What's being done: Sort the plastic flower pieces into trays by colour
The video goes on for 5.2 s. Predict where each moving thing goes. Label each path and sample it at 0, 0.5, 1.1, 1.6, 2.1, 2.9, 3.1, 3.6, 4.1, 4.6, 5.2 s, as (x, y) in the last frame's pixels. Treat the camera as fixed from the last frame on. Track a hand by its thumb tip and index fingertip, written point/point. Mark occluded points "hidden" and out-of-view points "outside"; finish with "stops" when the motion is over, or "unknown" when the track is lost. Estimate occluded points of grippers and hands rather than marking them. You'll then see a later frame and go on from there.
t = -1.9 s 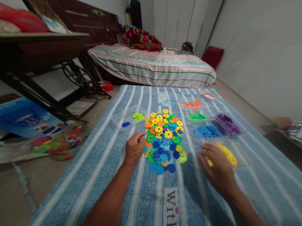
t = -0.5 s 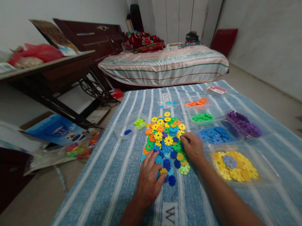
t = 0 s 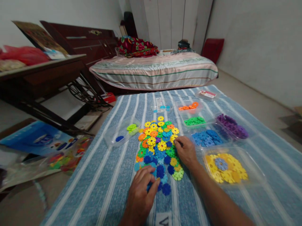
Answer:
yellow flower piece: (179, 171) (212, 158) hidden hidden hidden hidden hidden hidden hidden hidden hidden
dark blue flower piece: (148, 159) (148, 159) (148, 159) (148, 159) (148, 159) (148, 159) (148, 159) (151, 162) (119, 135) stops
left hand: (156, 180)/(155, 186) (209, 164)/(212, 166) (220, 166)/(223, 168) (223, 167)/(226, 166) (186, 138)/(188, 137) (161, 176)/(160, 171) (160, 175)/(160, 172) (151, 165)/(152, 163) (118, 136)/(119, 134) (119, 137)/(119, 136) (157, 159)/(159, 162)

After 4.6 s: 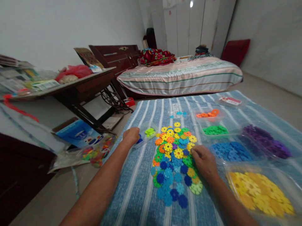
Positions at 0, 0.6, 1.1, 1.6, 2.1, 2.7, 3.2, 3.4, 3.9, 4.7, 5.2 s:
left hand: (139, 138)/(139, 136) (175, 164)/(177, 167) (184, 172)/(189, 174) (190, 173)/(189, 175) (192, 172)/(190, 174) (198, 176)/(196, 172) (196, 172)/(194, 176) (194, 170)/(193, 177) (219, 172)/(223, 176) (195, 174)/(195, 175) (197, 174)/(195, 172)

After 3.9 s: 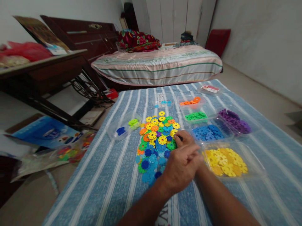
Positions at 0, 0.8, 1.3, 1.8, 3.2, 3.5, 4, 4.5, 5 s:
left hand: (194, 153)/(198, 155) (176, 158)/(176, 159) (178, 158)/(176, 157) (171, 148)/(171, 153) (175, 125)/(175, 129) (173, 157)/(174, 159) (181, 159)/(178, 157) (180, 161)/(177, 157) (174, 158)/(174, 158)

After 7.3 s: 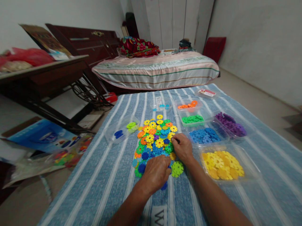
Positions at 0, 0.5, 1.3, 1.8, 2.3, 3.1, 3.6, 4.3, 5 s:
dark blue flower piece: (170, 167) (161, 163) (159, 164) (118, 133) hidden hidden hidden hidden hidden
dark blue flower piece: (142, 168) (142, 168) (142, 168) (142, 168) (142, 168) (141, 172) (124, 147) (116, 137) hidden
left hand: (168, 170)/(169, 171) (159, 167)/(157, 171) (156, 167)/(156, 170) (118, 132)/(116, 134) (125, 145)/(126, 147) (141, 174)/(142, 174) (123, 146)/(126, 148) (125, 149)/(128, 150) (141, 175)/(142, 171)

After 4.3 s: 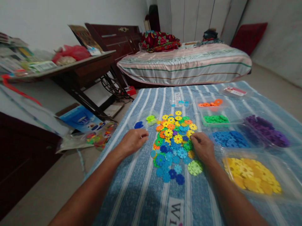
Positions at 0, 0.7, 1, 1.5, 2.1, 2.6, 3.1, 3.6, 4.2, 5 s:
dark blue flower piece: (172, 174) (172, 174) (172, 174) (172, 174) (172, 174) (172, 172) (180, 177) (181, 181) (139, 124) hidden
dark blue flower piece: (180, 179) (180, 179) (180, 179) (180, 179) (180, 179) (180, 179) (182, 180) (183, 183) (139, 126) hidden
left hand: (146, 137)/(148, 139) (159, 164)/(159, 160) (162, 162)/(158, 164) (207, 131)/(206, 127) (172, 164)/(172, 166) (173, 175)/(173, 175) (181, 181)/(179, 184) (181, 187)/(179, 187) (138, 123)/(139, 124) (160, 150)/(161, 151)

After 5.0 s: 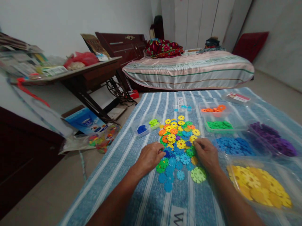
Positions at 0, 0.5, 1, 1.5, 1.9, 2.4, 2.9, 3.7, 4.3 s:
dark blue flower piece: (166, 153) (165, 154) (168, 154) (163, 149) (143, 127) hidden hidden hidden hidden
left hand: (163, 154)/(164, 155) (164, 158)/(165, 155) (167, 154)/(167, 156) (161, 148)/(163, 149) (141, 126)/(144, 126) (149, 135)/(151, 136) (161, 149)/(161, 147) (165, 148)/(163, 144) (218, 114)/(216, 108)

